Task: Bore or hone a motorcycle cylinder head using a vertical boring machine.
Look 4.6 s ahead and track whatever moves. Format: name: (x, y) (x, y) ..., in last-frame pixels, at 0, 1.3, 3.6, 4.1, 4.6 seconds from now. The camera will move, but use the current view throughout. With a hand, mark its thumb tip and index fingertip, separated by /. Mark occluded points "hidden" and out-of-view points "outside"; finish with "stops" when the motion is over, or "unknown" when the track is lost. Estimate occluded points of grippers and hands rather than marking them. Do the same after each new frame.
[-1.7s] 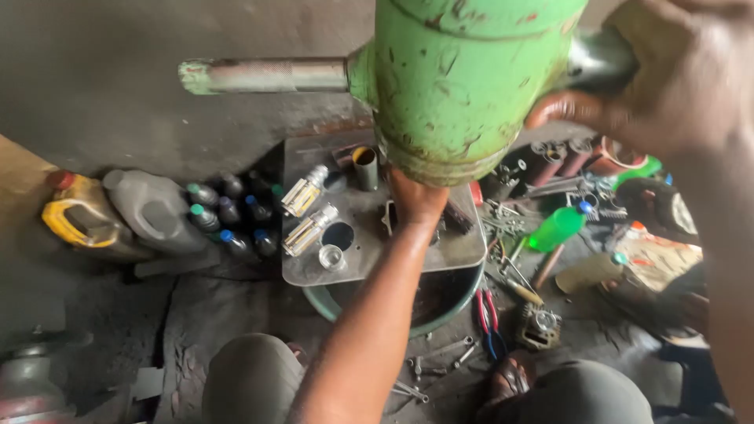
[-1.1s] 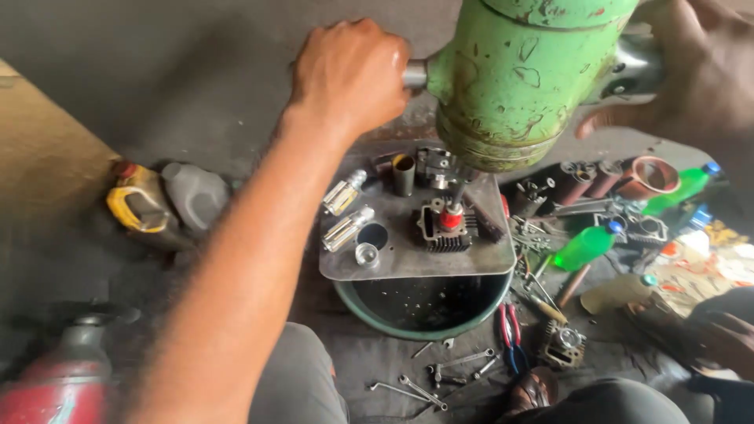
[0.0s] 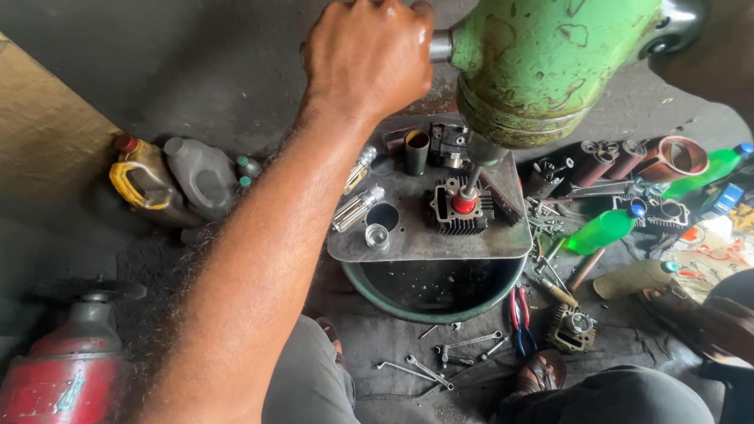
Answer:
green two-handled boring machine with red honing head: (544, 57) (541, 66) (564, 63) (561, 73) (551, 75)
left hand: (408, 41)/(412, 31) (403, 81)/(403, 75) (409, 39)/(411, 26) (417, 71)/(411, 41) (419, 80)/(409, 52)
right hand: (646, 50)/(651, 22) (627, 74)/(651, 43) unknown

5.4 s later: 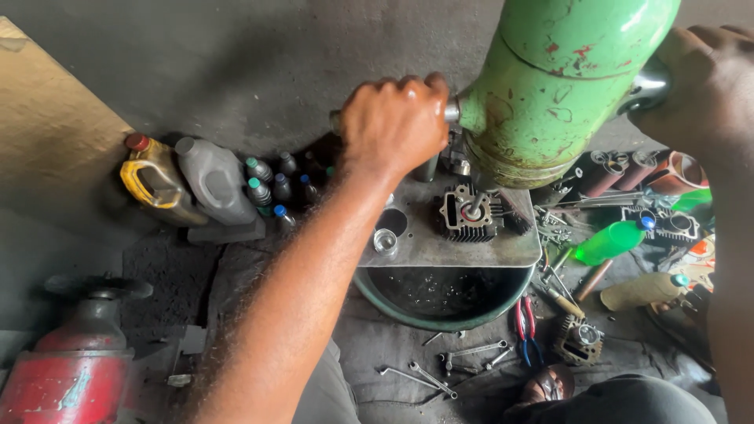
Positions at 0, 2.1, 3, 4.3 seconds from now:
green two-handled boring machine with red honing head: (556, 94) (565, 84) (557, 97) (572, 84)
left hand: (420, 103)/(417, 86) (422, 79)/(418, 53) (425, 106)/(418, 86) (414, 90)/(415, 98)
right hand: (636, 104)/(650, 58) (714, 96)/(729, 55) (651, 121)/(675, 89) (711, 266)/(718, 234)

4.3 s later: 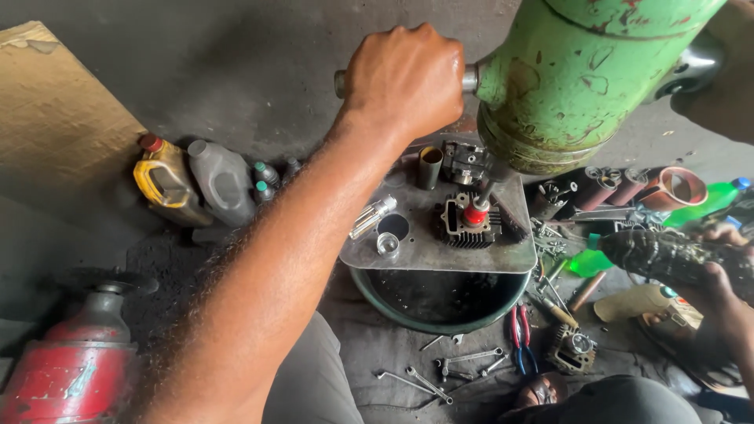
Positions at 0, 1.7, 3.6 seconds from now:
left hand: (423, 77)/(424, 86) (438, 86)/(432, 75) (427, 76)/(427, 54)
right hand: (706, 258)/(713, 229) (646, 102)/(642, 59) (676, 122)/(698, 79)

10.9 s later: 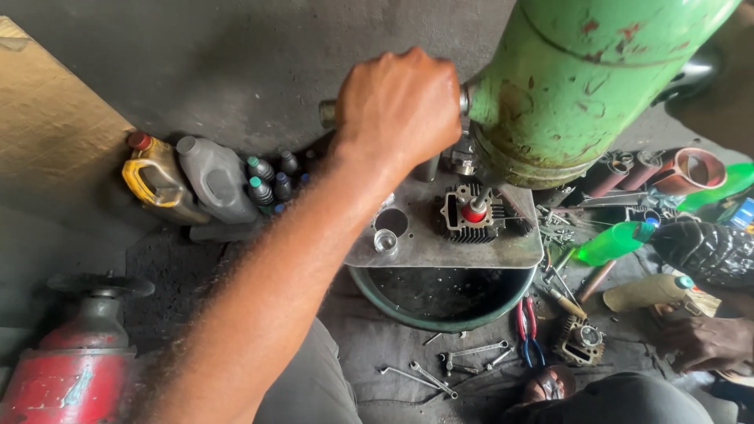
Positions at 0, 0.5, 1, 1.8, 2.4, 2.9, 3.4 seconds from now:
green two-handled boring machine with red honing head: (580, 88) (583, 71) (579, 84) (565, 97) (583, 96) (589, 77) (568, 84)
left hand: (409, 99)/(409, 116) (432, 75)/(422, 78) (423, 68)/(421, 56) (417, 100)/(420, 76) (415, 112)/(416, 124) (432, 73)/(426, 75) (432, 87)/(422, 64)

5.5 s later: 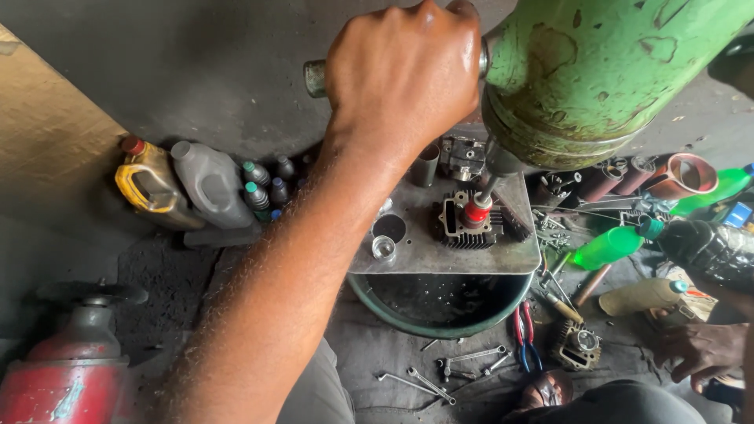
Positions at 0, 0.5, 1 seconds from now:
green two-handled boring machine with red honing head: (591, 68) (577, 82) (566, 94)
left hand: (445, 43)/(437, 58) (444, 85)/(432, 53) (424, 92)/(427, 71)

